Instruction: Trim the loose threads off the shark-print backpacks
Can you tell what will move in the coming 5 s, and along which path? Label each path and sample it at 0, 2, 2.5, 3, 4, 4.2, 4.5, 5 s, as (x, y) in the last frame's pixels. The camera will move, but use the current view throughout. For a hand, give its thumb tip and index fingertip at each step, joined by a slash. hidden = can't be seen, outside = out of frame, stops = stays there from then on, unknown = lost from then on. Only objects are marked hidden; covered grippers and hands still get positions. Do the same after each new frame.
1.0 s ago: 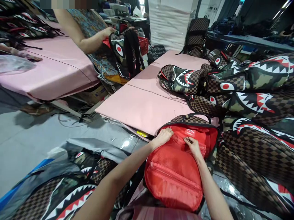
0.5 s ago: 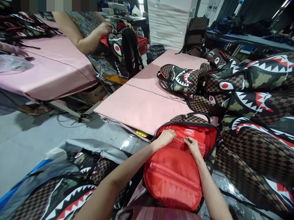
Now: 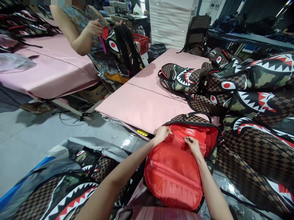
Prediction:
checkered shark-print backpack with red lining: (180, 158) (177, 158) (178, 160) (177, 158) (178, 174) (179, 173) (189, 188) (189, 182)
small dark thread snips: (189, 140) (182, 139) (186, 145) (194, 134) (221, 162) (217, 154) (221, 167) (220, 167)
right hand: (184, 140)/(183, 139) (180, 140)/(180, 139) (184, 145)/(181, 145) (193, 133)/(194, 132) (217, 157)/(219, 144) (210, 153)/(206, 143) (212, 167)/(205, 160) (210, 167)/(210, 165)

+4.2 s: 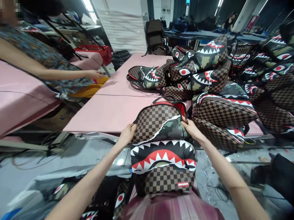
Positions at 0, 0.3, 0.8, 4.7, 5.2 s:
checkered shark-print backpack with red lining: (162, 149) (167, 151) (170, 150) (163, 144) (164, 142)
small dark thread snips: (186, 122) (188, 128) (188, 129) (192, 124) hidden
left hand: (135, 125)/(136, 125) (157, 142)/(153, 129) (170, 140)/(173, 127) unknown
right hand: (180, 123)/(177, 118) (181, 130)/(178, 129) (181, 131)/(182, 131) (188, 121)/(185, 122) (184, 116)/(183, 112)

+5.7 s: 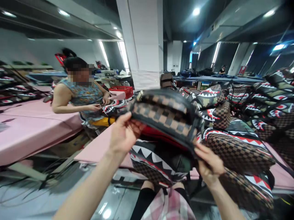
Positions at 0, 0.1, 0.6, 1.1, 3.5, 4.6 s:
checkered shark-print backpack with red lining: (164, 137) (157, 144) (149, 147) (146, 148) (158, 143) (136, 145)
small dark thread snips: hidden hidden (180, 136) (173, 126) (139, 135) (130, 136)
left hand: (131, 117)/(138, 113) (140, 125)/(149, 124) (148, 135)/(151, 131) (150, 139)/(153, 134) (138, 135)/(140, 132) (124, 134)/(125, 139)
right hand: (197, 158)/(194, 151) (184, 163)/(179, 157) (173, 138)/(172, 129) (165, 127)/(168, 127) (140, 132)/(136, 130) (133, 137)/(136, 137)

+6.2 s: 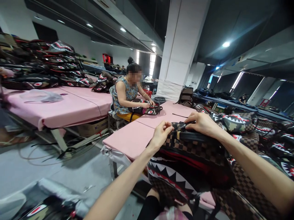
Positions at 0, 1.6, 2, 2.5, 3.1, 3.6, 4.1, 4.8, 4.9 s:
checkered shark-print backpack with red lining: (188, 162) (186, 170) (204, 162) (206, 163) (216, 152) (203, 157) (202, 156) (207, 146) (206, 145)
small dark thread snips: (188, 123) (245, 162) (251, 164) (249, 152) (246, 165) (228, 158) (235, 144) (231, 143) (232, 144)
left hand: (172, 127)/(171, 127) (190, 170)/(188, 171) (209, 153)/(203, 152) (199, 135)/(203, 131) (224, 133)/(216, 129) (214, 127)/(207, 125) (216, 132)/(211, 131) (215, 146)/(219, 137) (214, 144)/(217, 133)
right hand: (186, 126)/(184, 123) (238, 167)/(234, 155) (236, 159)/(232, 160) (236, 148)/(230, 146) (238, 157)/(231, 152) (219, 151)/(219, 147) (231, 141)/(231, 142) (226, 141)/(225, 143) (227, 141)/(226, 143)

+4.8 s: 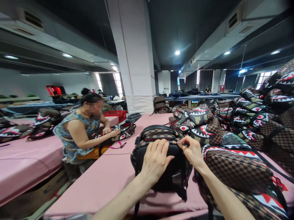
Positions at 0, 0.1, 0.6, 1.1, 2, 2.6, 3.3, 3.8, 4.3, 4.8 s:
checkered shark-print backpack with red lining: (162, 160) (161, 159) (154, 165) (153, 165) (156, 169) (156, 160) (157, 154) (162, 156) (162, 159) outside
small dark thread snips: (185, 144) (185, 144) (187, 134) (172, 127) (161, 132) (189, 120) (181, 144) (185, 145) (189, 148) (183, 158)
left hand: (170, 155)/(169, 144) (170, 153)/(168, 140) (173, 161)/(168, 149) (161, 161)/(160, 147) (165, 180)/(154, 177) (166, 141)/(158, 143) (153, 129)/(152, 135) (157, 150)/(161, 155) (157, 158)/(160, 160) (160, 163)/(163, 166)
right hand: (180, 144)/(180, 146) (181, 144)/(181, 146) (175, 134)/(175, 136) (162, 130)/(165, 132) (155, 134)/(158, 138) (178, 124)/(176, 129) (173, 144)/(180, 147) (177, 144)/(185, 148) (181, 148)/(185, 152) (176, 159)/(179, 163)

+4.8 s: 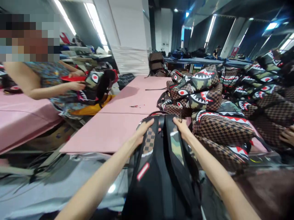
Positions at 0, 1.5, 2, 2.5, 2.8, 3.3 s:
checkered shark-print backpack with red lining: (163, 168) (160, 164) (163, 155) stops
small dark thread snips: (180, 120) (182, 138) hidden hidden hidden hidden
left hand: (155, 123)/(158, 126) (144, 126)/(146, 126) (170, 113)/(171, 109) (178, 118)/(174, 119) (178, 118)/(173, 120) (177, 119)/(170, 120)
right hand: (172, 121)/(174, 124) (176, 138)/(177, 139) (180, 128)/(181, 128) (190, 132)/(186, 137) (189, 133)/(185, 138) (187, 135)/(185, 138)

